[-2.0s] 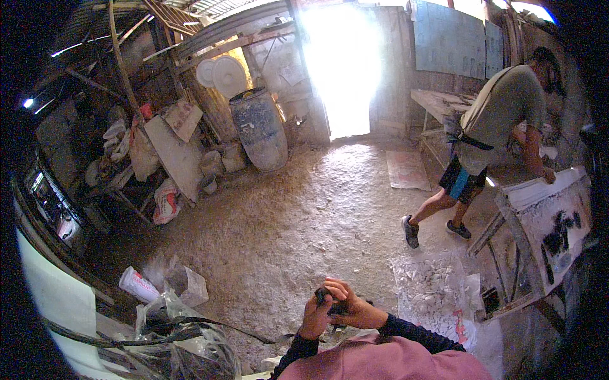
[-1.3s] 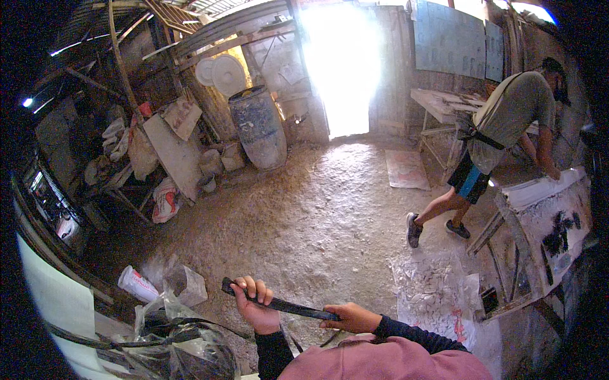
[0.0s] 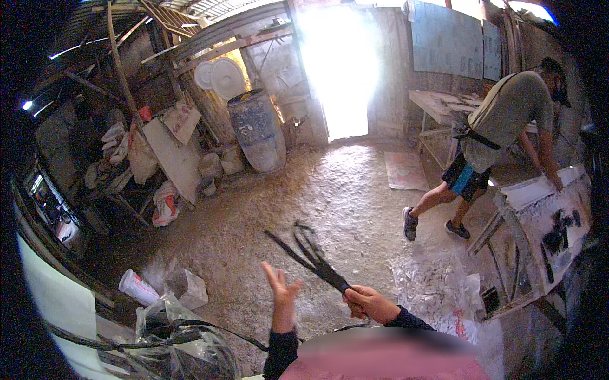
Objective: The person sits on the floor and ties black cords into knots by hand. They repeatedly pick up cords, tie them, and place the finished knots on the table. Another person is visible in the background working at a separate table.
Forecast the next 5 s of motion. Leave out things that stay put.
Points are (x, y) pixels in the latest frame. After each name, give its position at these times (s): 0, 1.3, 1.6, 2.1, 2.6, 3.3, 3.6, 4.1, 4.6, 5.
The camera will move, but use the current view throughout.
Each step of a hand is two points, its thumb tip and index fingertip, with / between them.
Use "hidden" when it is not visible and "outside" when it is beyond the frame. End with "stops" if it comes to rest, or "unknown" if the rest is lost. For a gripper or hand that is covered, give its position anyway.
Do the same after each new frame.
bundle of flat black cord: (324, 270) (329, 296) (335, 294) (340, 296) (344, 302) (322, 295) (320, 298) (298, 303) (283, 304) (283, 306)
left hand: (298, 283)/(275, 262) (335, 296)/(340, 283) (339, 298)/(347, 293) (342, 299)/(353, 306) (352, 309)/(356, 316) (330, 295)/(336, 299) (326, 299)/(334, 304) (257, 284)/(274, 292) (234, 282)/(247, 290) (235, 281)/(246, 289)
right hand: (347, 292)/(345, 304) (349, 293)/(342, 295) (351, 292)/(349, 289) (354, 289)/(356, 283) (355, 290)/(355, 283) (329, 323)/(328, 284) (329, 320)/(322, 297) (325, 324)/(324, 322) (328, 330)/(326, 328) (330, 330)/(329, 327)

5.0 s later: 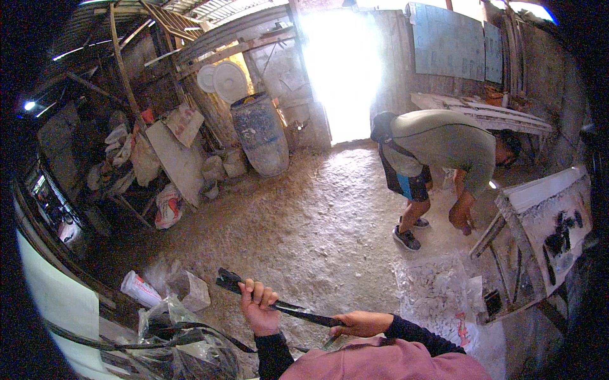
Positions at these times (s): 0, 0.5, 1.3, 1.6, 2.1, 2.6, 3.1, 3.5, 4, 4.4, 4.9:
bundle of flat black cord: (285, 308) (289, 304) (350, 308) (352, 320) (353, 325) (354, 319) (357, 317) (352, 300) (336, 293) (335, 290) (326, 287)
left hand: (238, 284)/(249, 291) (255, 284)/(258, 276) (355, 323)/(358, 298) (354, 328)/(355, 304) (357, 328)/(363, 302) (356, 322)/(350, 292) (354, 316)/(356, 292) (340, 306)/(344, 285) (325, 299)/(329, 281) (328, 296)/(331, 280) (318, 295)/(319, 281)
right hand: (333, 332)/(331, 329) (338, 327)/(339, 327) (356, 317)/(361, 313) (353, 319)/(351, 316) (357, 322)/(359, 321) (358, 317)/(362, 318) (360, 313)/(364, 313) (351, 307)/(359, 291) (356, 301)/(355, 301) (349, 302)/(347, 296) (360, 294)/(357, 289)

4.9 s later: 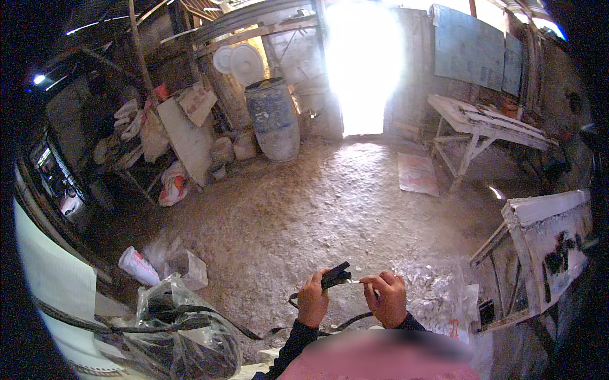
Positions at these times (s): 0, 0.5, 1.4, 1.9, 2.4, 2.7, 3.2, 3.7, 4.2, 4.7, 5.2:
bundle of flat black cord: (334, 277) (345, 281) (356, 294) (334, 287) (304, 294) (296, 293) (306, 283) (345, 299) (335, 287) (348, 284) (354, 291)
left hand: (324, 285)/(327, 271) (336, 288)/(338, 274) (360, 295)/(360, 291) (338, 282)/(342, 290) (273, 269)/(287, 277) (252, 266)/(263, 272) (268, 264)/(275, 261) (340, 301)/(355, 282) (326, 290)/(333, 279) (349, 292)/(349, 290) (358, 307)/(359, 305)
right hand: (367, 288)/(365, 283) (364, 288)/(368, 285) (363, 290)/(366, 291) (337, 310)/(349, 271) (328, 316)/(327, 308) (335, 317)/(332, 313) (340, 309)/(342, 313) (344, 301)/(339, 310) (372, 273)/(354, 302) (367, 286)/(364, 283) (369, 292)/(370, 288)

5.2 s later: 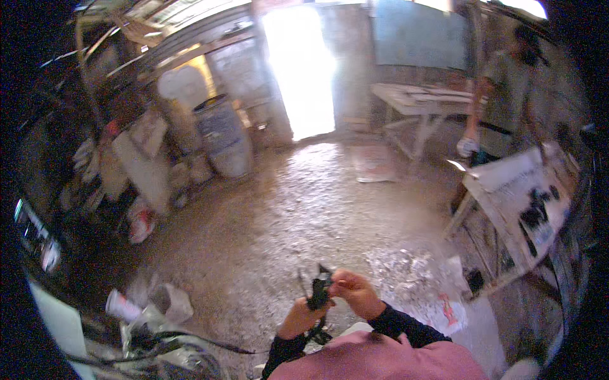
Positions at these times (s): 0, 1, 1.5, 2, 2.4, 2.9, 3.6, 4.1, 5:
bundle of flat black cord: (320, 292) (359, 311) (341, 295) (368, 281) (350, 294) (323, 312) (300, 274) (227, 253) (120, 224)
black-handled knife: (529, 240) (529, 240) (522, 234) (520, 243) (476, 283) (387, 324) (302, 240) (279, 171) (140, 180)
left hand: (329, 306)/(330, 304) (357, 323)/(352, 320) (348, 305)/(338, 306) (375, 289)/(365, 301) (363, 302)/(347, 304) (333, 324)/(314, 324) (304, 288)/(299, 294) (232, 253)/(236, 260) (115, 222)/(124, 226)
right hand: (333, 290)/(333, 286) (427, 303)/(419, 294) (516, 249)/(523, 243) (520, 252)/(522, 253) (468, 272)/(466, 273) (397, 328)/(403, 318) (332, 261)/(333, 250) (302, 188)/(305, 184) (162, 190)/(160, 186)

